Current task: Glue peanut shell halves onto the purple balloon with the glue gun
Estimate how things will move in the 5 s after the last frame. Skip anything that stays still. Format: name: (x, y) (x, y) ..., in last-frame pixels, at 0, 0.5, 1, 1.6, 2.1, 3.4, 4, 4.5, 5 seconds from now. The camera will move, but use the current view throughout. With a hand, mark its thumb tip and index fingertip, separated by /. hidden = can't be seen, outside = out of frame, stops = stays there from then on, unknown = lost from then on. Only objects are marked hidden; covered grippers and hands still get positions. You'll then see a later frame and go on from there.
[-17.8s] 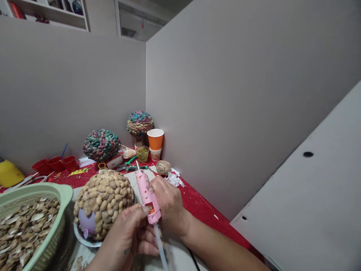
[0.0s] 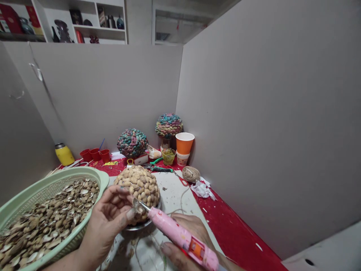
pink glue gun: hidden hidden (178, 239) (178, 241) (183, 193) (179, 208) stops
shell-covered purple balloon: (137, 192) (137, 192) (137, 192) (137, 192) (137, 192) (141, 198) stops
peanut shell half: (137, 205) (138, 212) (136, 209) (132, 201) (87, 206) (101, 213) hidden hidden hidden
left hand: (134, 208)/(127, 194) (140, 212)/(131, 197) (136, 209)/(128, 195) (129, 204)/(122, 190) (78, 216)/(64, 191) (97, 224)/(103, 210) (116, 217)/(126, 204) (112, 225)/(127, 211) (117, 217)/(119, 209)

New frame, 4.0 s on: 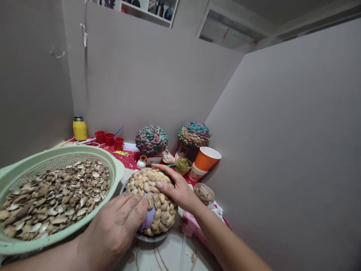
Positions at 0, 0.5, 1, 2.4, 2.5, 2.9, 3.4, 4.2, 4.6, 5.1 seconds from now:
left hand: (135, 217)/(149, 206) (128, 224)/(148, 214) (133, 215)/(139, 208) (135, 210)/(141, 203) (134, 210)/(141, 202) (132, 213)/(139, 201) (134, 212)/(140, 201) (136, 196)/(145, 178) (141, 188)/(147, 179) (144, 190)/(149, 178)
right hand: (155, 184)/(151, 167) (155, 184)/(151, 167) (158, 183)/(153, 166) (158, 184)/(154, 166) (158, 185)/(153, 166) (159, 185)/(154, 166) (159, 185)/(153, 167) (164, 180)/(156, 165) (163, 205)/(157, 201) (158, 205)/(151, 202)

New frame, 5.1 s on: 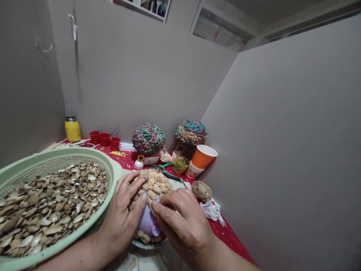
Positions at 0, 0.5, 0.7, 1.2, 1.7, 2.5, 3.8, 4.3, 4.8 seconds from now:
left hand: (143, 193)/(148, 180) (144, 193)/(149, 180) (144, 193)/(147, 179) (136, 200)/(137, 174) outside outside outside outside outside
right hand: (160, 210)/(152, 207) (158, 209)/(151, 208) (158, 210)/(150, 204) (195, 218)/(187, 210) (215, 229)/(213, 240) outside outside (205, 244)/(205, 239) (202, 228)/(199, 220)

